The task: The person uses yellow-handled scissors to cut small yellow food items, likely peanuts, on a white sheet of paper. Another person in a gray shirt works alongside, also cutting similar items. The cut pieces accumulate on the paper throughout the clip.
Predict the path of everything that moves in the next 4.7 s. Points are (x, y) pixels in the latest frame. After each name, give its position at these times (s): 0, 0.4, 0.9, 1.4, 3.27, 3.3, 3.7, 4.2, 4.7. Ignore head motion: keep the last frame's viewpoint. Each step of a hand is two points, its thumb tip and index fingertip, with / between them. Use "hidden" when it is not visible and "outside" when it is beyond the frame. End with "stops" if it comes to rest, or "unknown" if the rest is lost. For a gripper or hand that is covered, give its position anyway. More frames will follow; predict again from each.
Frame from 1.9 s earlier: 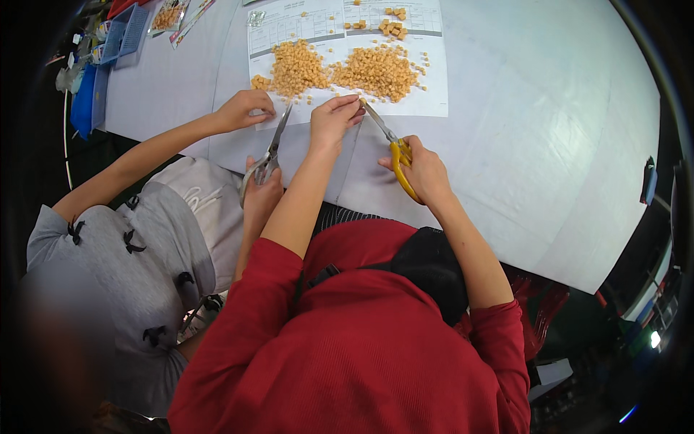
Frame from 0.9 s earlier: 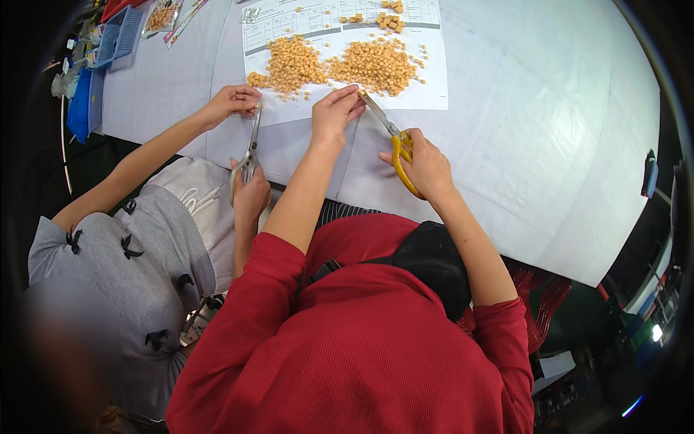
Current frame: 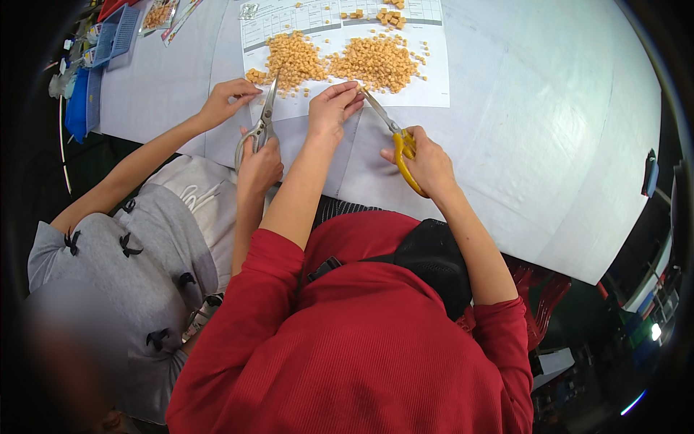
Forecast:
yellow-handled scissors: (401, 140) (411, 132) (422, 134) (417, 137) (400, 145) (399, 146) (399, 145) (403, 145) (428, 135)
small yellow food piece: (360, 88) (364, 81) (375, 78) (376, 81) (361, 90) (361, 90) (364, 95) (362, 91) hidden
left hand: (354, 89)/(354, 85) (362, 84)/(359, 80) (371, 79)/(370, 77) (371, 82)/(367, 75) (357, 91)/(357, 87) (357, 91)/(357, 88) (362, 98)/(360, 94) (360, 92)/(359, 86) (376, 88)/(375, 83)
right hand: (382, 151)/(410, 137) (391, 145)/(420, 131) (402, 143)/(429, 132) (395, 150)/(424, 135) unknown

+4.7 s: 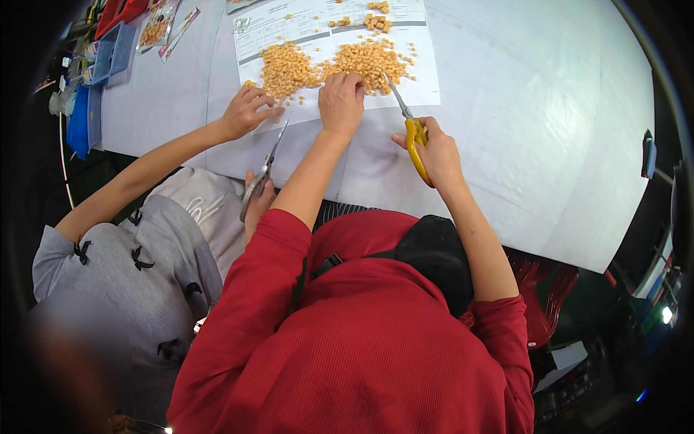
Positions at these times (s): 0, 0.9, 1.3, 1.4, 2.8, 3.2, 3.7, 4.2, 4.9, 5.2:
yellow-handled scissors: (412, 127) (399, 124) (430, 80) (443, 64) (394, 138) (398, 129) (388, 123) (382, 122) (397, 115) (401, 116)
small yellow food piece: hidden hidden hidden hidden (358, 97) (363, 90) (352, 82) (345, 83) (356, 87) (359, 86)
left hand: (362, 88)/(360, 83) (353, 74)/(353, 67) (379, 1)/outside outside (353, 99)/(353, 95) (359, 91)/(357, 89) (348, 85)/(347, 82) (342, 86)/(342, 84) (355, 89)/(349, 87) (359, 89)/(352, 88)
right hand: (392, 137)/(419, 128) (379, 139)/(408, 120) (414, 89)/(439, 80) (428, 72)/(450, 67) (379, 151)/(402, 134) (383, 140)/(404, 126) (371, 136)/(394, 120) (366, 135)/(390, 122) (379, 127)/(404, 117) (384, 128)/(408, 118)

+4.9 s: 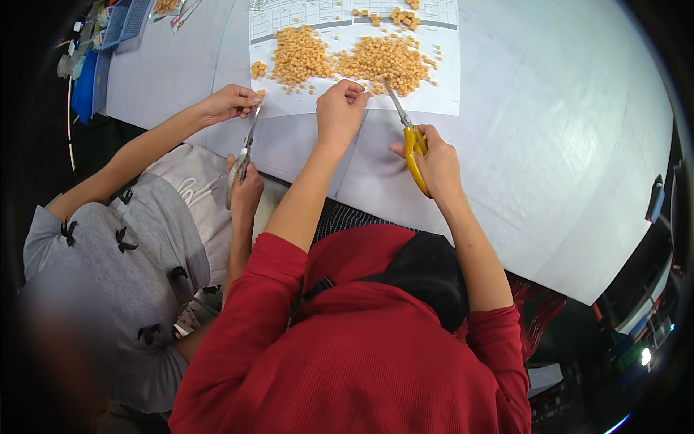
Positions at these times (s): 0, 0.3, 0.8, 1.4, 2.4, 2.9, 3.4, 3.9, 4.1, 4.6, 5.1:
yellow-handled scissors: (411, 133) (416, 136) (412, 152) (431, 143) (410, 153) (408, 154) (417, 145) (431, 147) (422, 152) (439, 136) (488, 108)
left hand: (366, 95)/(359, 90) (372, 95)/(363, 93) (375, 97)/(372, 89) (384, 102)/(382, 99) (371, 98)/(372, 99) (365, 98)/(366, 91) (377, 95)/(372, 88) (386, 90)/(384, 85) (382, 88)/(384, 89) (396, 55)/(393, 54) outside
right hand: (388, 147)/(418, 136) (394, 148)/(423, 138) (392, 166)/(420, 148) (410, 153)/(437, 143) (388, 168)/(418, 152) (387, 170)/(418, 150) (396, 160)/(427, 145) (409, 160)/(437, 146) (401, 166)/(431, 148) (417, 148)/(446, 135) (473, 116)/(493, 108)

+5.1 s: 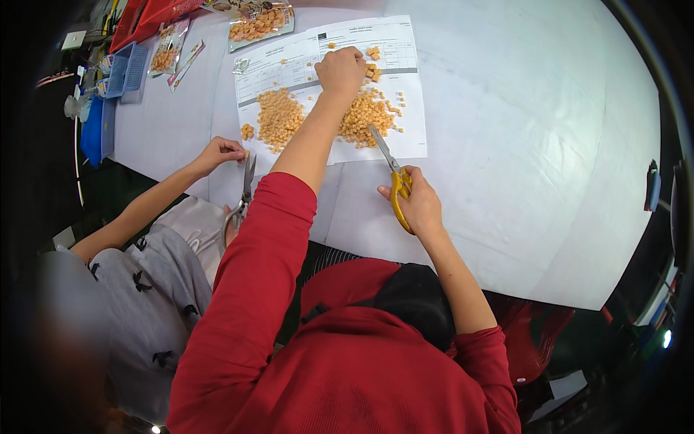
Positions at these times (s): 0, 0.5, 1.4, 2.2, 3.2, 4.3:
yellow-handled scissors: (398, 177) (363, 199) (327, 236) (327, 237) (334, 229) (333, 225)
small yellow food piece: hidden (332, 136) (295, 185) (302, 188) (305, 181) (303, 177)
left hand: (360, 61)/(358, 60) (326, 141)/(332, 132) (290, 193)/(293, 182) (296, 192)/(299, 186) (299, 186)/(303, 182) (299, 184)/(302, 176)
right hand: (379, 189)/(407, 174) (342, 214)/(371, 195) (309, 250)/(335, 229) (308, 250)/(334, 231) (315, 241)/(342, 226) (316, 238)/(343, 222)

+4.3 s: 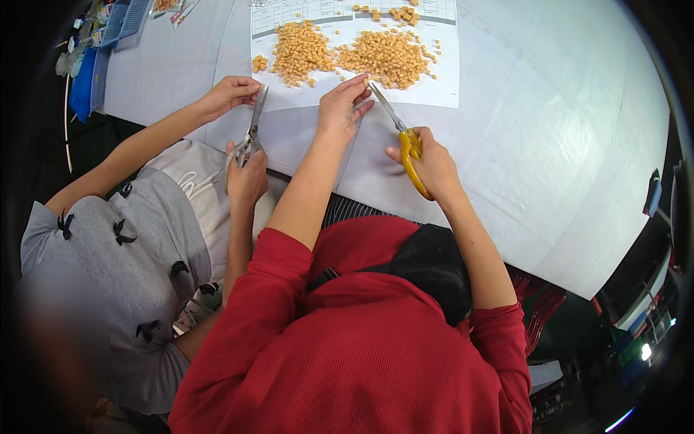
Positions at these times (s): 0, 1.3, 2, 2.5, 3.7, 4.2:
yellow-handled scissors: (407, 137) (416, 131) (431, 127) (420, 138) (430, 140) (417, 146)
small yellow food piece: (368, 77) hidden hidden (384, 77) hidden (378, 87)
left hand: (363, 83)/(364, 77) (377, 77)/(373, 63) (383, 86)/(380, 81) (379, 81)/(381, 75) (385, 85)/(383, 81) (374, 91)/(372, 85)
right hand: (385, 149)/(415, 136) (394, 146)/(423, 132) (410, 136)/(437, 131) (398, 152)/(427, 136) (408, 153)/(437, 139) (395, 161)/(425, 145)

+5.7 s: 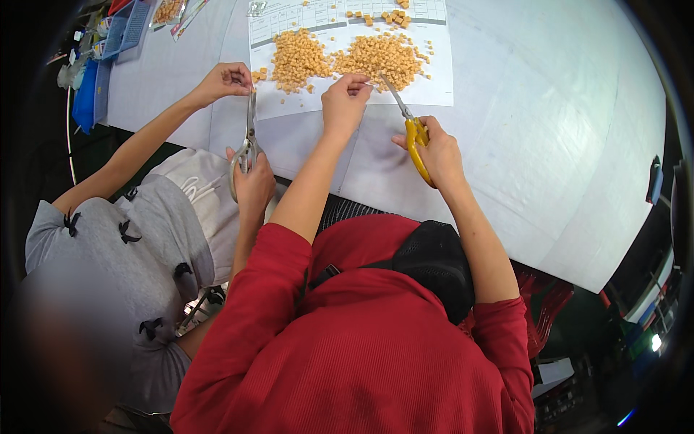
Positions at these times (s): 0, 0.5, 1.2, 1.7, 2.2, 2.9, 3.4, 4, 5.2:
yellow-handled scissors: (412, 126) (415, 133) (431, 95) (479, 55) (448, 81) (409, 105) (403, 117) (401, 123) (401, 123)
small yellow food piece: hidden hidden hidden hidden (407, 19) (368, 50) (368, 71) (362, 73) (363, 73)
left hand: (370, 86)/(367, 80) (369, 87)/(368, 88) (384, 29)/(384, 31) outside (404, 20)/(402, 15) (364, 53)/(362, 46) (365, 72)/(364, 71) (356, 75)/(357, 72) (358, 76)/(360, 71)
right hand: (391, 139)/(420, 128) (393, 145)/(422, 134) (411, 105)/(438, 97) (466, 57)/(482, 59) (431, 87)/(452, 81) (389, 117)/(418, 106) (383, 128)/(411, 119) (381, 134)/(407, 126) (380, 136)/(408, 123)

